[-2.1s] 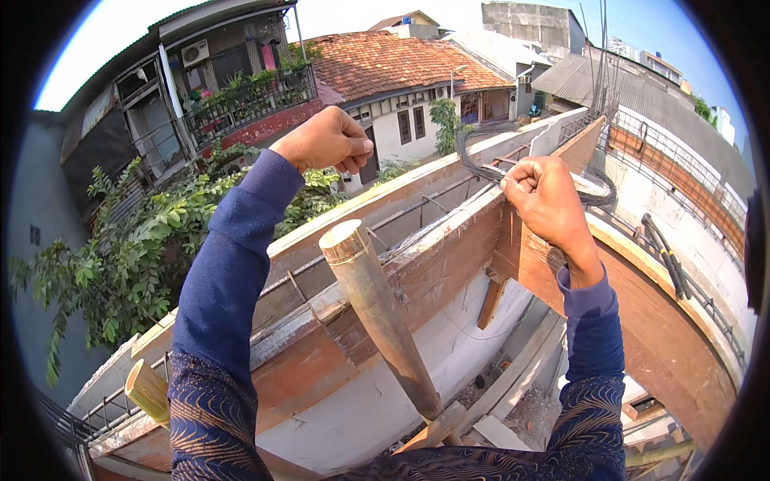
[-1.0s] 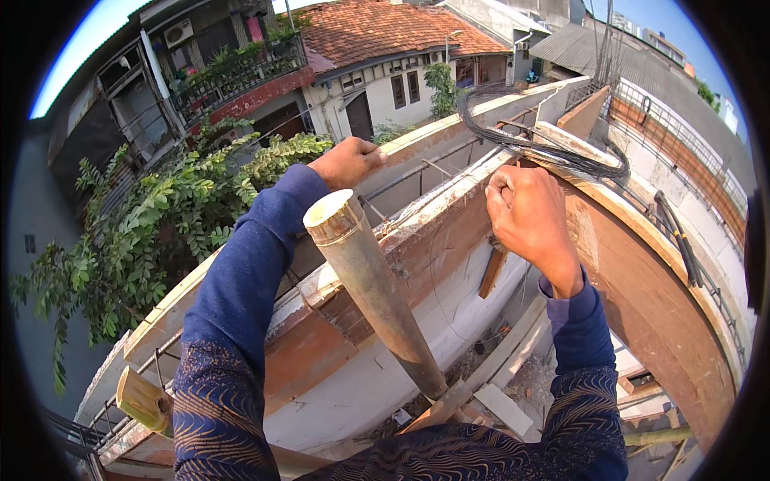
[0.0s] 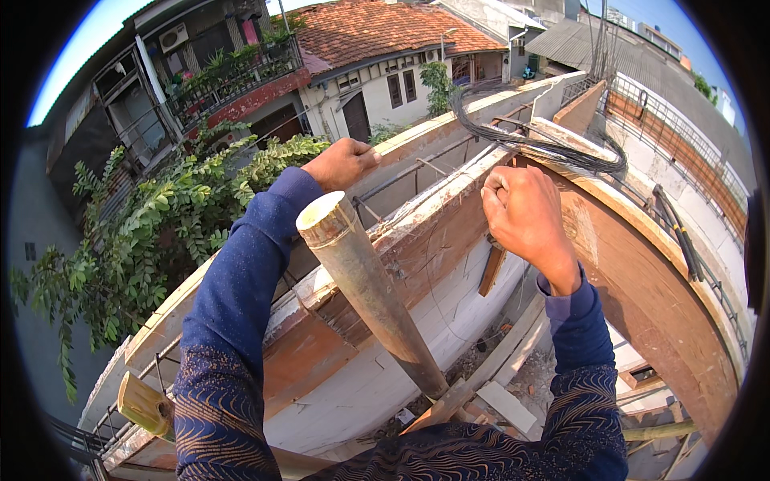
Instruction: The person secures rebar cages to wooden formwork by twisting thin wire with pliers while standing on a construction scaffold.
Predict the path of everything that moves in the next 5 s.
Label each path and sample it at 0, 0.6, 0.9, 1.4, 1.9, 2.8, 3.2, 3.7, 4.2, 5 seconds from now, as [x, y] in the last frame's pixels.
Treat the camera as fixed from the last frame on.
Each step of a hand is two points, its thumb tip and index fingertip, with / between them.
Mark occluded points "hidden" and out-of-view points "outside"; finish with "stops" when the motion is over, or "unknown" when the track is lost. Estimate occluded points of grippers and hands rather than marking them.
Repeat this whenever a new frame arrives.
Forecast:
thin strand of tie wire: [438, 172] [438, 171] [438, 172] [434, 166] [429, 167] [393, 148] [417, 162] [344, 106] [343, 113] [365, 93]
left hand: [382, 157]/[372, 167] [381, 158]/[371, 168] [381, 157]/[371, 168] [379, 158]/[371, 169] [381, 156]/[372, 166] [386, 140]/[388, 154] [322, 130]/[320, 128] [269, 77]/[258, 73] [334, 98]/[335, 126] [390, 151]/[387, 155]

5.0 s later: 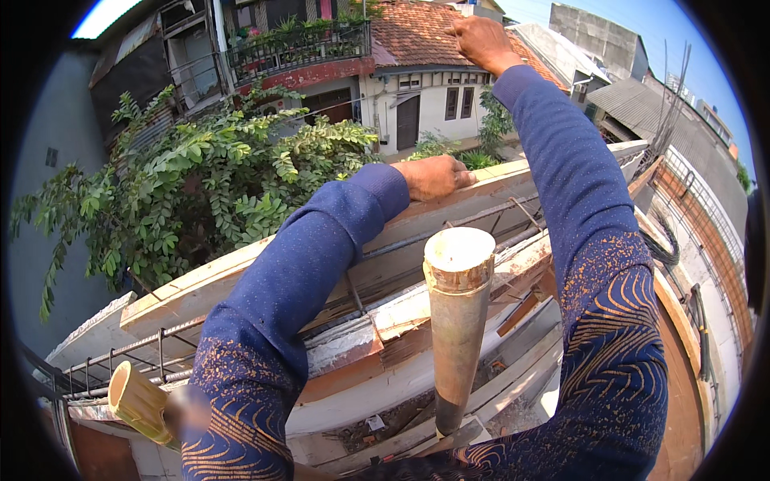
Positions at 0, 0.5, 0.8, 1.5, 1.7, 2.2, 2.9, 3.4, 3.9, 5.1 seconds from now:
thin strand of tie wire: [463, 108] [445, 112] [460, 117] [450, 108] [480, 104] [521, 109] [498, 193] [498, 192] [541, 221] [533, 209]
left hand: [478, 178]/[467, 179] [472, 189]/[473, 186] [477, 188]/[473, 187] [471, 187]/[473, 189] [476, 181]/[471, 185] [466, 186]/[467, 175] [462, 176]/[461, 171] [457, 176]/[462, 166] [533, 221]/[532, 217] [528, 221]/[535, 215]
right hand: [452, 31]/[453, 29] [416, 35]/[427, 41] [441, 26]/[448, 32] outside outside outside [535, 214]/[532, 216] [531, 215]/[533, 213] [548, 219]/[546, 224] [535, 207]/[534, 208]

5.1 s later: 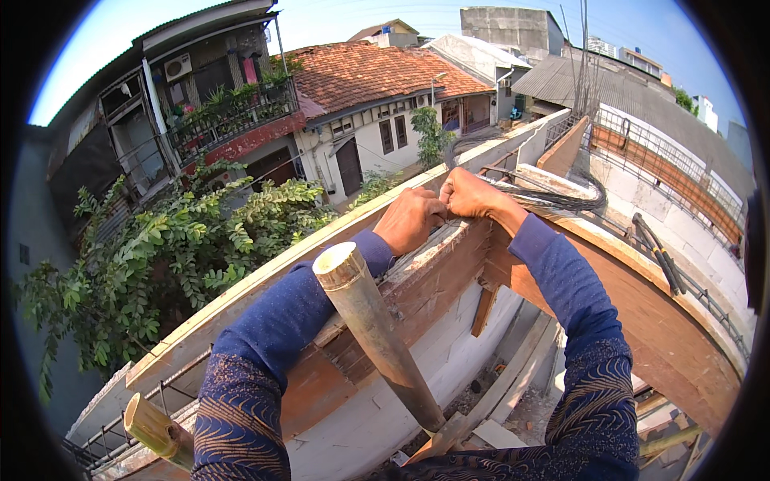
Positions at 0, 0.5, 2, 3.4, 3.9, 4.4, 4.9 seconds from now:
left hand: [439, 224]/[444, 217] [438, 225]/[446, 217] [439, 220]/[442, 212] [437, 220]/[434, 220] [435, 224]/[440, 217] [434, 225]/[437, 221] [372, 184]/[375, 176]
right hand: [449, 210]/[447, 211] [446, 208]/[450, 199] [450, 221]/[451, 221] [450, 219]/[450, 218] [453, 218]/[453, 217] [511, 199]/[515, 180] [513, 208]/[524, 195]

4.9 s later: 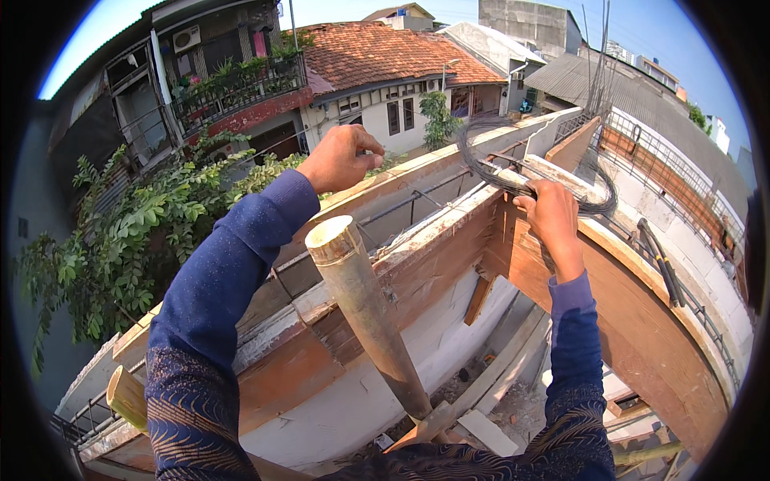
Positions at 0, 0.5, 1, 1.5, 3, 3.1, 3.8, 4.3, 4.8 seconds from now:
coil of dark tie wire: [535, 192] [526, 179] stops
thin strand of tie wire: [448, 177] [373, 126] [217, 374] [272, 432] [315, 445] [323, 442] [252, 324] [328, 302] [331, 308]
left hand: [376, 160]/[379, 153] [247, 85]/[233, 104] [233, 345]/[245, 289] [150, 430]/[167, 406] outside/[290, 470] outside/[297, 466] [157, 338]/[153, 322] [239, 284]/[216, 273] [233, 277]/[213, 268]
right hand: [519, 197]/[531, 186] [556, 147]/[539, 179] [388, 380]/[374, 369] [382, 430]/[364, 421] [366, 375]/[346, 370] [363, 372]/[346, 368] [411, 331]/[393, 324] [450, 348]/[435, 336] [458, 343]/[448, 331]

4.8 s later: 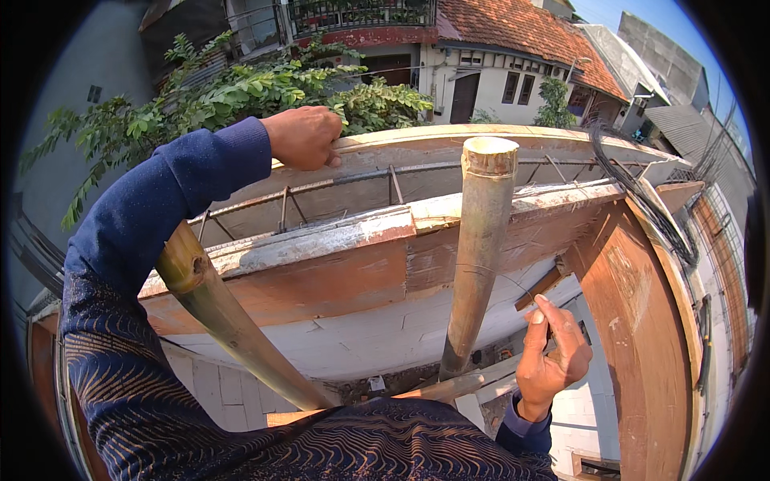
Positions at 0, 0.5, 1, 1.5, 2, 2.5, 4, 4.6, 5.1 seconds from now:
thin strand of tie wire: [439, 228] [438, 244] [464, 277] [453, 253] [458, 249] [474, 229] [538, 237] [527, 200] [451, 171]
left hand: [337, 164]/[317, 149] [357, 195]/[321, 147] [425, 234]/[443, 201] [413, 202]/[432, 194] [427, 223]/[431, 209] [427, 175]/[423, 173] [433, 234]/[459, 199] [424, 218]/[437, 202] [416, 154]/[441, 131]
right hand: [543, 315]/[543, 298] [510, 316]/[514, 300] [499, 338]/[508, 319] [498, 315]/[508, 299] [492, 323]/[502, 304] [507, 288]/[522, 266] [551, 307]/[551, 296] [540, 278]/[543, 265] [511, 253]/[514, 235]

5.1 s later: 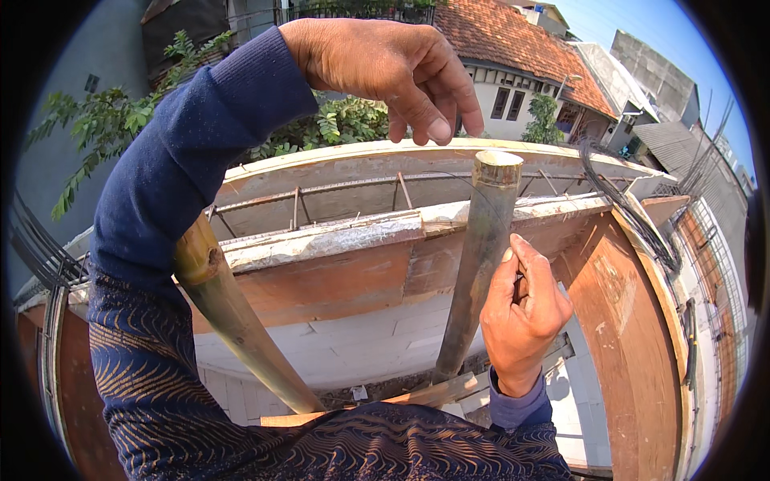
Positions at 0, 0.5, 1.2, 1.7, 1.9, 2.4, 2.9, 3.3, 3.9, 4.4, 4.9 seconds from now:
thin strand of tie wire: [463, 178] [534, 164] [466, 141] [457, 111] [458, 125] [475, 136] [475, 140] [476, 144] [462, 133] [443, 149] [446, 149]
left hand: [442, 159]/[459, 142] [453, 126]/[442, 127] [399, 135]/[408, 137] [419, 132]/[429, 123] [429, 149]/[436, 138] [441, 150]/[443, 149] [443, 156]/[440, 155] [444, 153]/[440, 154] [424, 129]/[419, 133] [427, 138]/[430, 147] [429, 132]/[428, 129]
right hand: [514, 253]/[518, 237] [584, 240]/[589, 218] [509, 175]/[506, 162] [493, 100]/[486, 100] [481, 117]/[479, 113] [490, 140]/[486, 133] [494, 153]/[486, 145] [496, 155]/[488, 148] [482, 170]/[485, 164] [458, 176]/[458, 172] [468, 179]/[467, 168]

